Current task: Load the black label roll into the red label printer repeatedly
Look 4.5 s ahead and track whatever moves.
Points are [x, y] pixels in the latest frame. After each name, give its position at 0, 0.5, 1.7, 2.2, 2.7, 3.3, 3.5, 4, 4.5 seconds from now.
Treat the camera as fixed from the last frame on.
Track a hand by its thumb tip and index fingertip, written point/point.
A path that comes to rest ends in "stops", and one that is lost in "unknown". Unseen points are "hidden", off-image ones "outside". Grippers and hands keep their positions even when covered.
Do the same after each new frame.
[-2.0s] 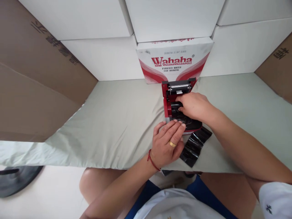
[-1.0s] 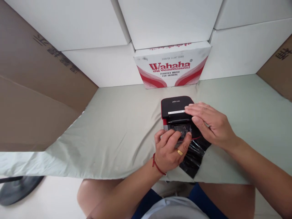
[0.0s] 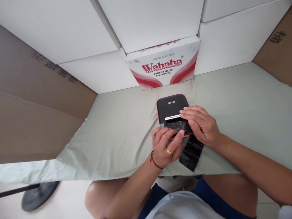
black label roll: hidden hidden [173, 117] [172, 114] [223, 130] [220, 132] stops
black label roll: [195, 144] [195, 144] [195, 144] [195, 144] [195, 144] [194, 128] [194, 122] [173, 111] [174, 114]
left hand: [177, 140]/[185, 131] [163, 131]/[159, 114] [159, 119]/[156, 113] [160, 118]/[158, 115] [161, 119]/[158, 116] [160, 119]/[159, 117] [158, 118]/[159, 121] [174, 141]/[172, 127] [177, 136]/[180, 128]
right hand: [190, 122]/[178, 118] [187, 127]/[182, 111] [176, 109]/[177, 114] [173, 113]/[170, 109] [218, 124]/[215, 120] unknown

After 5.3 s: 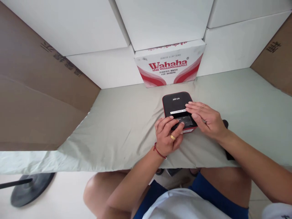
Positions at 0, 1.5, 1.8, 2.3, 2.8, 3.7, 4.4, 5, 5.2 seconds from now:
black label roll: [225, 125] [225, 125] [225, 125] [225, 125] [225, 125] hidden [177, 109] [179, 111] [179, 111]
black label roll: [178, 110] [178, 110] [178, 110] [177, 106] [215, 121] [203, 137] stops
left hand: [179, 131]/[186, 125] [170, 119]/[159, 103] [165, 114]/[162, 107] [164, 112]/[164, 110] [164, 112]/[164, 110] [159, 111]/[160, 111] [181, 132]/[186, 123] [185, 131]/[191, 125] [185, 131]/[191, 125]
right hand: [193, 114]/[182, 110] [191, 127]/[186, 128] [180, 107]/[179, 108] [179, 108]/[177, 105] [213, 120]/[210, 120] unknown

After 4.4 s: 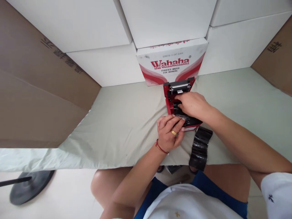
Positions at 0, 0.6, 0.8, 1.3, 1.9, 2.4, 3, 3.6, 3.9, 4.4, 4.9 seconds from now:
black label roll: [179, 107] [181, 109] [181, 109] [181, 109] [181, 109] [181, 109] [181, 109] [181, 106] [227, 121] stops
black label roll: [204, 133] [204, 133] [204, 133] [204, 133] [204, 133] [204, 133] [204, 133] [204, 133] [204, 133] [213, 137] [180, 107]
left hand: [183, 129]/[189, 121] [188, 128]/[193, 123] [188, 128]/[193, 122] [172, 123]/[171, 107] [168, 117]/[169, 105] [169, 115]/[162, 99] [169, 113]/[165, 103] [170, 111]/[166, 105] [169, 111]/[166, 106] [166, 110]/[166, 107] [185, 137]/[185, 124]
right hand: [181, 105]/[175, 103] [187, 90]/[179, 88] [194, 108]/[187, 98] [197, 113]/[191, 106] [193, 119]/[188, 109] [196, 129]/[188, 127] [186, 105]/[187, 112] [183, 108]/[184, 105] [222, 120]/[225, 118] [207, 137]/[202, 132] [182, 106]/[177, 103]

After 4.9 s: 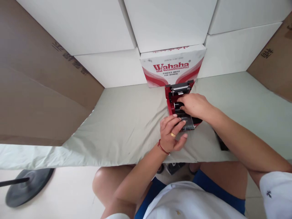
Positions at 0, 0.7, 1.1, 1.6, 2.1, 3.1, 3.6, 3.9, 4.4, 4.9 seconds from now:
black label roll: [221, 140] [221, 140] [221, 140] [221, 140] [221, 140] [221, 140] [221, 140] [220, 131] [219, 123] [207, 108]
black label roll: [180, 107] [180, 109] hidden hidden hidden [181, 109] [183, 107] [193, 117] [209, 132] [209, 132]
left hand: [185, 135]/[186, 123] [189, 129]/[194, 124] [188, 129]/[191, 122] [180, 125]/[177, 109] [172, 117]/[164, 102] [167, 112]/[166, 106] [168, 111]/[167, 108] [168, 110]/[168, 108] [167, 110]/[167, 109] [167, 114]/[164, 109]
right hand: [182, 107]/[178, 104] [186, 81]/[182, 76] [192, 108]/[183, 107] [195, 112]/[184, 109] [197, 125]/[187, 125] [182, 107]/[181, 108] [187, 108]/[185, 105] unknown

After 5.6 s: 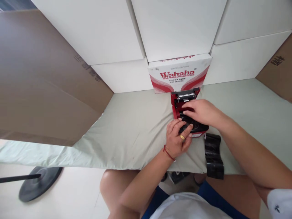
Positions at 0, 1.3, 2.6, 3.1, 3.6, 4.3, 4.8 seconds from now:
black label roll: [188, 115] hidden hidden [187, 118] [193, 113] [229, 133] [229, 133]
black label roll: [213, 139] [213, 139] [213, 139] [213, 139] [213, 139] [213, 140] [196, 115]
left hand: [189, 134]/[194, 126] [189, 135]/[191, 124] [178, 123]/[165, 106] [174, 119]/[172, 112] [174, 118]/[173, 115] stops
right hand: [186, 109]/[183, 109] [204, 119]/[194, 118] [202, 136]/[198, 135] [190, 114]/[188, 115] [196, 114]/[196, 109] [218, 141]/[214, 137] [196, 115]/[190, 108]

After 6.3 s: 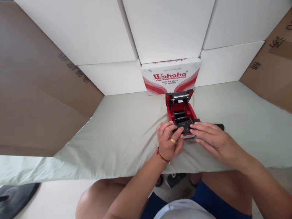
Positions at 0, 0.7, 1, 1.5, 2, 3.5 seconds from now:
left hand: [180, 136]/[184, 130] [180, 135]/[187, 133] [179, 135]/[186, 132] [179, 136]/[186, 132] [171, 132]/[168, 120] [170, 123]/[163, 116]
right hand: [197, 139]/[189, 132] [191, 88]/[188, 79] [191, 106]/[184, 102] [197, 117]/[189, 116] [190, 137]/[185, 133] [180, 113]/[180, 115]

